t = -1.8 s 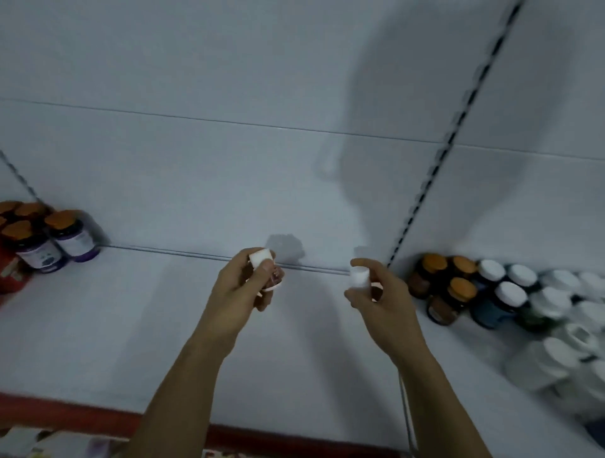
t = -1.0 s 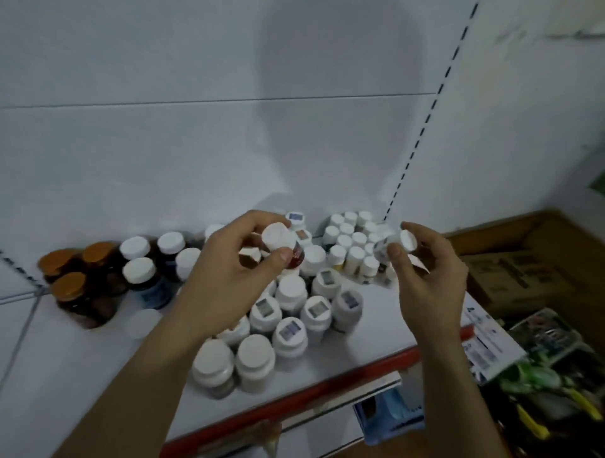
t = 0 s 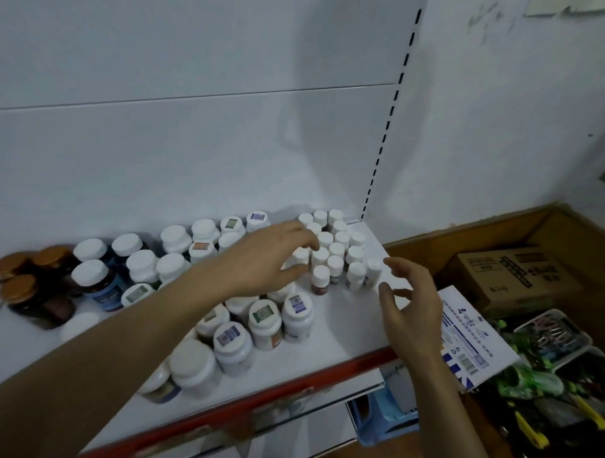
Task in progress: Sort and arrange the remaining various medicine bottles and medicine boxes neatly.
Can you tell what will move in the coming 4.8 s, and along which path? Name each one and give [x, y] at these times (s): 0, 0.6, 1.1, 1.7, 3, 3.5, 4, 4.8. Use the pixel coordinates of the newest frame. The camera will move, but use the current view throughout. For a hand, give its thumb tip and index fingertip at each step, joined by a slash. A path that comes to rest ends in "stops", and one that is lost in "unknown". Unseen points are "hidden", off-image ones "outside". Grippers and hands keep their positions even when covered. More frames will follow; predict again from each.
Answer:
amber bottle with orange cap: [34, 301] [34, 301] [34, 301] [34, 301] outside stops
amber bottle with orange cap: [15, 267] [15, 267] [15, 267] [15, 267] [15, 267] outside outside outside
amber bottle with orange cap: [59, 266] [59, 266] [59, 266] [59, 266] [9, 289] outside stops
dark bottle with blue label and white cap: [99, 285] [99, 285] [99, 285] [99, 285] [99, 285] [99, 285] [101, 289] outside
dark bottle with blue label and white cap: [129, 250] [129, 250] [129, 250] [129, 250] [129, 250] hidden hidden [1, 294]
plain white medicine bottle: [80, 330] [126, 349] [118, 320] [113, 324] stops
bunch of white medicine bottles: [217, 297] [223, 301] [192, 306] [180, 301] stops
left hand: [307, 266]/[315, 247] [134, 380]/[106, 308] [80, 369]/[96, 308] [27, 328]/[32, 307] outside outside [100, 298]/[92, 274] outside
right hand: [380, 284]/[387, 258] [247, 346]/[283, 276] [165, 292]/[165, 267] [89, 268]/[93, 233] outside/[1, 259] [15, 247]/[33, 231] [77, 249]/[105, 235] outside

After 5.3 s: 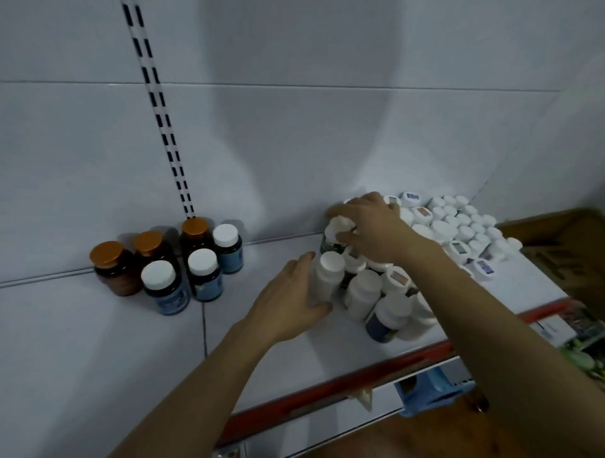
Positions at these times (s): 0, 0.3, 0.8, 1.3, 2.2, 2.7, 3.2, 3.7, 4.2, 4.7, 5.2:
small white bottle with dark red label: hidden hidden hidden [451, 250] [451, 250] [462, 245] outside hidden hidden hidden hidden
small white bottle with green label: hidden hidden hidden [559, 249] [538, 244] [550, 208] [331, 363] outside hidden hidden hidden
plain white medicine bottle: [327, 276] [313, 247] [321, 242] [321, 242] [321, 242] [321, 242] hidden hidden hidden hidden hidden
bunch of white medicine bottles: [397, 269] [397, 269] [415, 256] [392, 258] [384, 254] [384, 254] [384, 254] hidden hidden hidden hidden
left hand: [331, 300]/[318, 256] [322, 265]/[304, 241] [471, 319]/[430, 257] [409, 329]/[387, 251] [472, 244]/[467, 232] [510, 239]/[499, 222] outside unknown
right hand: [340, 231]/[330, 215] [328, 220]/[321, 204] [488, 261]/[484, 230] [448, 307]/[443, 247] [513, 253]/[514, 243] [528, 209]/[526, 191] [323, 337]/[315, 321] outside unknown

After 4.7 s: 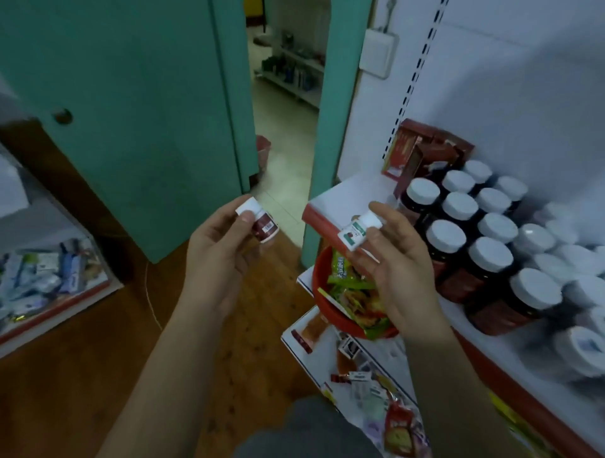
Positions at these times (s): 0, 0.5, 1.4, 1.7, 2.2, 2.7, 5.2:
small white bottle with dark red label: [258, 220] [314, 152] [364, 174] stops
small white bottle with green label: [359, 230] [367, 167] [376, 182] stops
red medicine box: [405, 149] [405, 149] [406, 140] [408, 94] [526, 122] hidden hidden
red medicine box: [427, 165] [427, 165] [416, 171] [435, 156] outside hidden hidden
left hand: [251, 219]/[254, 203] [309, 143]/[314, 134] [410, 146]/[427, 129] [412, 102]/[429, 80] [512, 124]/[495, 110] unknown
right hand: [367, 232]/[368, 209] [371, 168]/[375, 155] [440, 156]/[424, 134] [450, 153]/[458, 123] outside unknown

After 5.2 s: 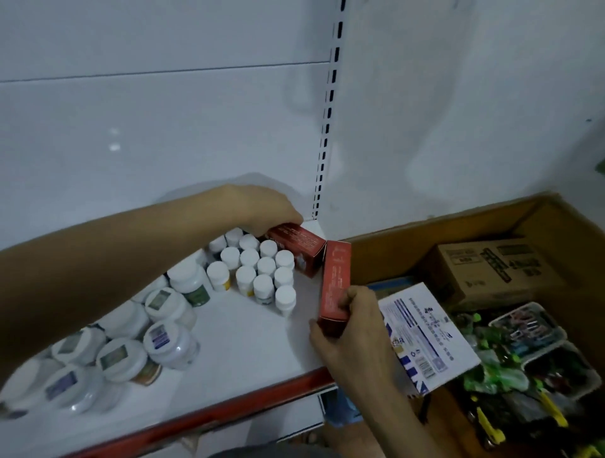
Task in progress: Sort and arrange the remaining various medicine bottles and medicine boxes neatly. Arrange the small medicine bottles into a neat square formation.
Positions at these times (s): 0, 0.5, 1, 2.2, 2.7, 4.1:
red medicine box: [298, 247] [270, 238] [270, 238] hidden hidden hidden
red medicine box: [335, 286] [336, 254] [336, 254] hidden hidden hidden
small white bottle with yellow label: [219, 277] [210, 266] [199, 252] hidden hidden hidden
left hand: [271, 227]/[277, 231] [230, 279]/[228, 262] [198, 266]/[197, 240] unknown
right hand: [306, 324]/[336, 302] [275, 304]/[288, 287] [271, 257]/[269, 232] unknown

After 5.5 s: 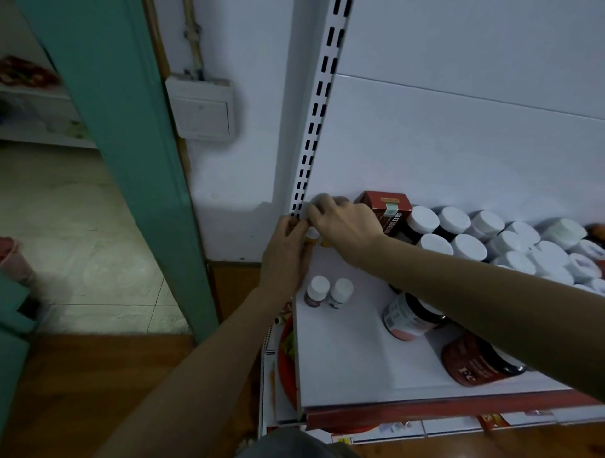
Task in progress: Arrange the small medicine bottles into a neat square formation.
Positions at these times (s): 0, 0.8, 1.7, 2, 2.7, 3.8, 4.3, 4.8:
small white bottle with dark red label: [317, 291] [325, 270] [333, 263] stops
small white bottle with green label: [340, 293] [344, 272] [357, 262] stops
red medicine box: [386, 212] [379, 213] [590, 257] outside outside outside outside outside
large dark bottle with pink and white label: [412, 314] [412, 314] [421, 298] outside outside outside outside outside
left hand: [312, 241]/[312, 222] [351, 286]/[343, 267] [449, 322]/[435, 262] outside outside outside outside outside
right hand: [336, 228]/[315, 202] [397, 214]/[394, 183] outside outside outside outside outside outside

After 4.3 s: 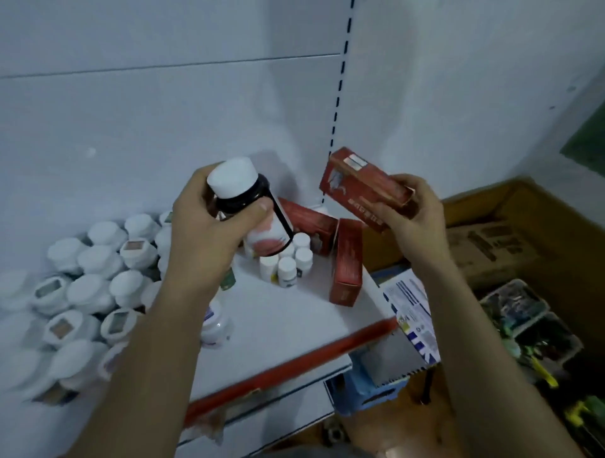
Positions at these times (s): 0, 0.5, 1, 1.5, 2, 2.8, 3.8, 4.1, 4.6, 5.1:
red medicine box: [364, 189] [313, 195] [307, 200] [307, 201] [307, 201] hidden hidden hidden hidden hidden
large dark bottle with pink and white label: [251, 207] [251, 216] [285, 284] [284, 303] [284, 303] hidden hidden hidden hidden hidden
small white bottle with yellow label: [269, 267] [269, 267] [267, 263] [264, 259] [262, 255] hidden hidden hidden hidden hidden
small white bottle with dark red label: [303, 262] [303, 262] [303, 262] [303, 262] [302, 263] outside hidden hidden hidden hidden
left hand: [264, 202]/[243, 170] [271, 209]/[238, 186] [312, 294]/[284, 252] [267, 247]/[269, 239] [263, 255]/[263, 227] unknown
right hand: [374, 204]/[390, 181] [321, 205]/[316, 196] [328, 207]/[320, 198] [290, 259]/[301, 243] [294, 257]/[296, 246] outside unknown

